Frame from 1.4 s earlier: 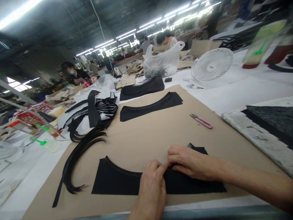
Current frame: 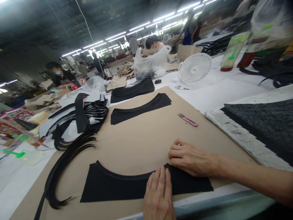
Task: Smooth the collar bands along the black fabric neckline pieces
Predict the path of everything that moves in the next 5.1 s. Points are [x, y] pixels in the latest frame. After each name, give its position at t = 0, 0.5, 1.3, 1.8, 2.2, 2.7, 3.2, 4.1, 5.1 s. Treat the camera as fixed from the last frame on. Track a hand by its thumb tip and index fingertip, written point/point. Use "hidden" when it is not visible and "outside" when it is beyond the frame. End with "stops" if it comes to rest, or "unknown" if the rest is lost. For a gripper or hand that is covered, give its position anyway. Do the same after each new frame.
black fabric neckline piece with collar band: [146, 186] [144, 187] [145, 187] [148, 185] [148, 185] [147, 184] [148, 183] [150, 180] [146, 186]
left hand: [164, 191]/[170, 172] [164, 172]/[170, 158] [168, 179]/[175, 162] [171, 164]/[181, 157] [174, 167]/[180, 159] [173, 165]/[180, 153] [174, 167]/[181, 153] [175, 168]/[182, 153] [171, 176]/[176, 159]
right hand: [175, 164]/[176, 168] [176, 165]/[173, 159] [184, 159]/[180, 162] [185, 159]/[184, 155] [187, 154]/[184, 157] [190, 152]/[183, 155] [194, 150]/[184, 153] [200, 156]/[183, 150] [202, 165]/[179, 154]

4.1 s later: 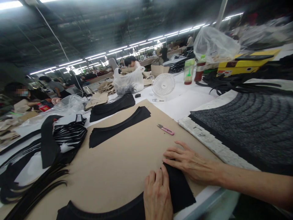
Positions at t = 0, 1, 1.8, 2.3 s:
black fabric neckline piece with collar band: [134, 209] [130, 219] outside outside
left hand: [159, 184]/[163, 165] [156, 196]/[158, 174] [149, 198]/[154, 180] [151, 202]/[156, 181]
right hand: [178, 164]/[163, 163] [181, 174]/[160, 168] [177, 180]/[156, 177] [180, 175]/[162, 173]

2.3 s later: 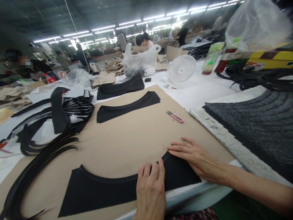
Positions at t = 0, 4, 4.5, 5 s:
black fabric neckline piece with collar band: [130, 188] [129, 108] [131, 105] [131, 108]
left hand: [154, 175]/[161, 160] [101, 112]/[90, 106] [111, 120]/[111, 114] [166, 129]/[162, 135]
right hand: [186, 158]/[168, 154] [143, 93]/[141, 94] unknown

